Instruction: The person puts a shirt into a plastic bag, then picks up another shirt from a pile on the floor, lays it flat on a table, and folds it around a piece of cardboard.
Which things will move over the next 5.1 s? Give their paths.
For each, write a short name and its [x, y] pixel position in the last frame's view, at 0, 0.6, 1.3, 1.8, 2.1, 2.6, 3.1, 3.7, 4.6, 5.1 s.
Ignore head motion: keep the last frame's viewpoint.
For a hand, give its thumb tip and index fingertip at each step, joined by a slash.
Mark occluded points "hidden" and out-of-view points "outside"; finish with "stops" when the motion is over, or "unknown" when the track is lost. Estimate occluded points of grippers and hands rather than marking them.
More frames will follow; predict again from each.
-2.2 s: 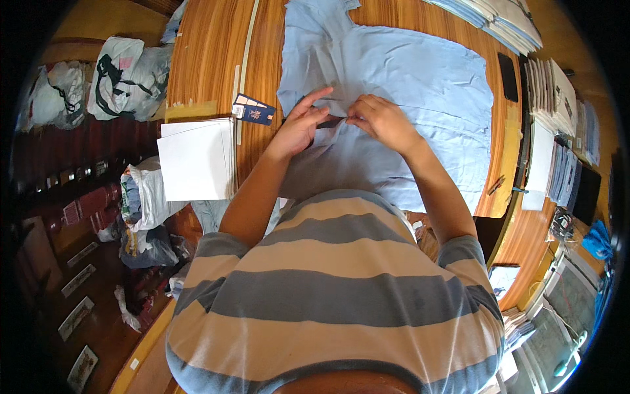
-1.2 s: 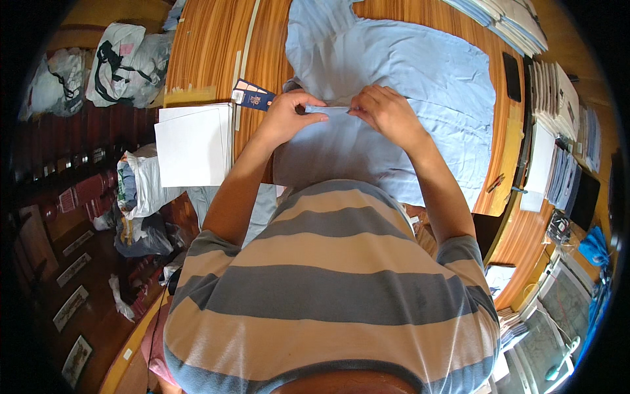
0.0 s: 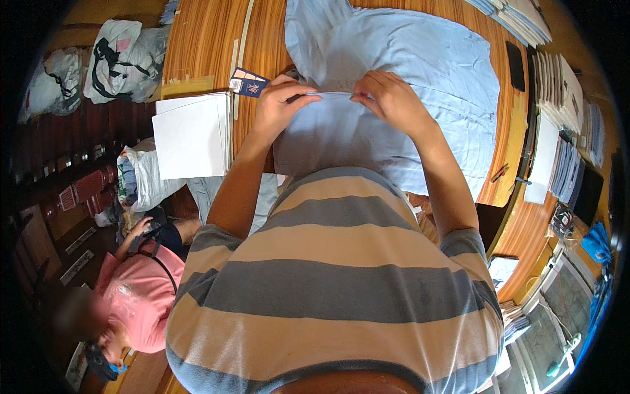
light blue shirt: [382, 110] [381, 108] [381, 108] [387, 111] [356, 203] [385, 87] [390, 80] [375, 143] [362, 87] [353, 107]
left hand: [317, 101]/[312, 92] [315, 101]/[313, 86] [278, 196]/[272, 191] [272, 200]/[272, 198] [116, 208]/[114, 186] outside [299, 155]/[282, 154] [132, 101]/[116, 50] [217, 173]/[203, 152] [283, 138]/[269, 114]
right hand: [358, 100]/[364, 93] [360, 101]/[363, 90] [461, 206]/[463, 205] [486, 221]/[476, 216] [565, 236]/[561, 217] [509, 67]/[498, 63] [470, 150]/[481, 145] [587, 158]/[591, 150] [519, 171]/[522, 164] [465, 190]/[478, 182]

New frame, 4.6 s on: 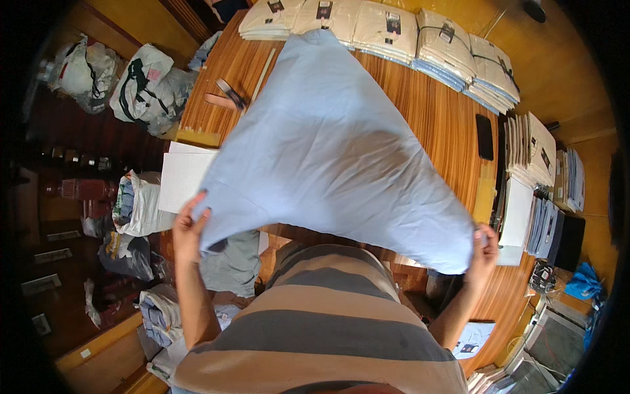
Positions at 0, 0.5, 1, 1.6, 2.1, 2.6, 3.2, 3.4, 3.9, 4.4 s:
light blue shirt: [330, 163] [329, 180] [333, 163] [334, 174] [341, 168] [351, 167] [336, 171] [318, 172] [300, 166] [300, 166]
cardboard sheet: hidden hidden hidden hidden hidden hidden hidden [194, 180] [189, 181] [318, 193]
left hand: [208, 212]/[201, 193] [268, 199]/[260, 176] [324, 137]/[319, 112] unknown
right hand: [478, 233]/[482, 226] [430, 260]/[445, 251] [409, 159]/[409, 154] [422, 169]/[423, 165] [417, 169]/[425, 170] [420, 151]/[430, 133] [427, 203]/[439, 180] [378, 189]/[385, 166] [210, 218]/[203, 206] [370, 208]/[376, 192]

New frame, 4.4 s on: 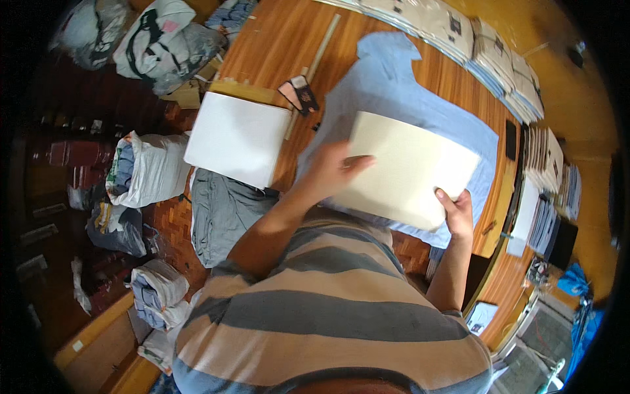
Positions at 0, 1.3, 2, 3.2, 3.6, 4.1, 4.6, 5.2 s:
light blue shirt: [404, 108] [404, 161] [402, 197] [402, 197] [404, 171] [412, 159] [409, 165] [406, 166]
cardboard sheet: [406, 169] [455, 155] [390, 146] [361, 148] stops
left hand: [368, 165]/[365, 152] [366, 165]/[380, 132] [309, 157]/[323, 119] [309, 156]/[323, 116] [307, 155]/[321, 116] [309, 153]/[324, 115] [309, 223]/[307, 213] [326, 219]/[326, 213]
right hand: [441, 189]/[442, 176] [474, 172]/[471, 171] [424, 154]/[421, 153] [416, 244]/[414, 241] [441, 253]/[439, 245] [440, 189]/[439, 188] [468, 213]/[471, 211] [476, 157]/[477, 154]

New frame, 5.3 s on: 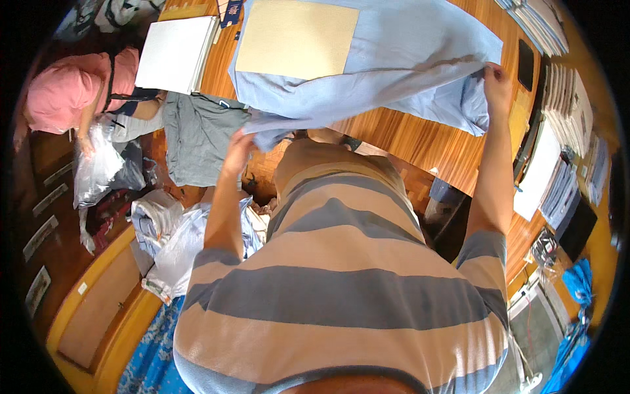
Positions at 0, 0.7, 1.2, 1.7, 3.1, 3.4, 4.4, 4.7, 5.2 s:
light blue shirt: [369, 64] [368, 37] [366, 34] [373, 36] [324, 13] [331, 18] [370, 42] [377, 36] [372, 39]
left hand: [257, 133]/[262, 127] outside [337, 20]/[344, 3] [333, 20]/[340, 7] [249, 80]/[236, 64] [265, 64]/[252, 35] [252, 46]/[240, 19] [252, 44]/[242, 17] [250, 49]/[245, 25]
right hand: [486, 63]/[485, 62] [461, 37]/[470, 32] [344, 25]/[354, 19] [487, 77]/[491, 85] [235, 44]/[241, 35] outside [494, 84]/[498, 96] [501, 72]/[508, 80] [469, 87]/[486, 83]

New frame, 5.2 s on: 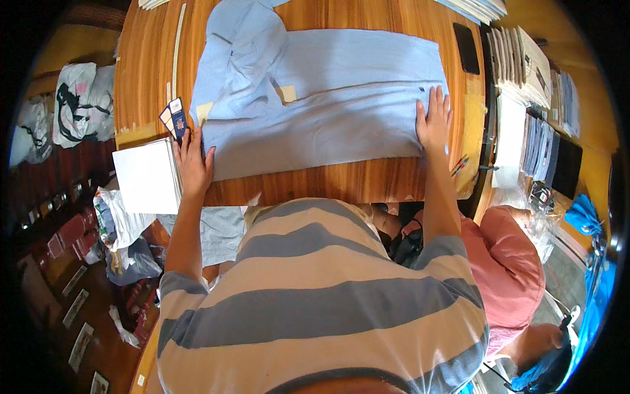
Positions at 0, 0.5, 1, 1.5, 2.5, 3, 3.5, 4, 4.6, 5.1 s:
light blue shirt: [315, 103] [306, 121] [287, 123] [309, 132] [331, 129] [331, 129] [331, 129] [323, 128] [303, 134] [304, 161]
left hand: [212, 150]/[198, 130] [216, 169]/[210, 143] [223, 175]/[200, 138] [214, 181]/[215, 147] [229, 167]/[230, 134] [238, 169]/[242, 140] [252, 173]/[257, 144] [208, 110]/[195, 102] [196, 119]/[189, 130] [219, 159]/[211, 144]
right hand: [419, 105]/[434, 91] [412, 90]/[417, 84] [266, 19]/[271, 10] [398, 169]/[391, 156] [433, 124]/[443, 109] [439, 165]/[447, 160] [428, 171]/[439, 162] [418, 131]/[429, 119] [443, 125]/[446, 121] [417, 137]/[422, 128]

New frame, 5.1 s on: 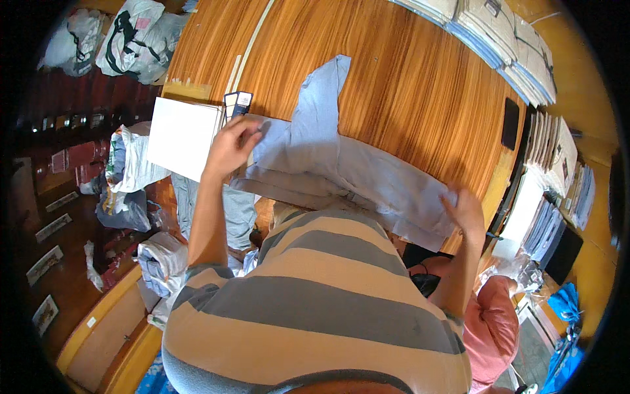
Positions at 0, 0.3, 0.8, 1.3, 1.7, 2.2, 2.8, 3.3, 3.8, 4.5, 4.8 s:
light blue shirt: [340, 177] [337, 161] [344, 177] [343, 178] [342, 185] [353, 181] [357, 130] [355, 120] [349, 144] [345, 144] [348, 151]
cardboard sheet: hidden hidden hidden hidden hidden hidden [314, 30] [324, 22] [326, 55] [339, 68] [353, 82]
left hand: [262, 147]/[258, 130] [287, 169]/[280, 123] [291, 176]/[282, 126] [286, 176]/[302, 133] [268, 163]/[282, 146] [290, 144]/[294, 125] [334, 73]/[348, 49] [358, 219]/[383, 207] [341, 201]/[347, 197] [324, 222]/[359, 192] [322, 218]/[350, 200]
right hand: [445, 189]/[451, 182] [341, 55]/[356, 67] [411, 144]/[401, 131] [373, 161]/[383, 153] [409, 196]/[413, 193] [419, 177]/[423, 178] [419, 200]/[439, 195] [403, 211]/[411, 190] [401, 212]/[401, 202] [385, 160]/[391, 160] [387, 213]/[392, 194]

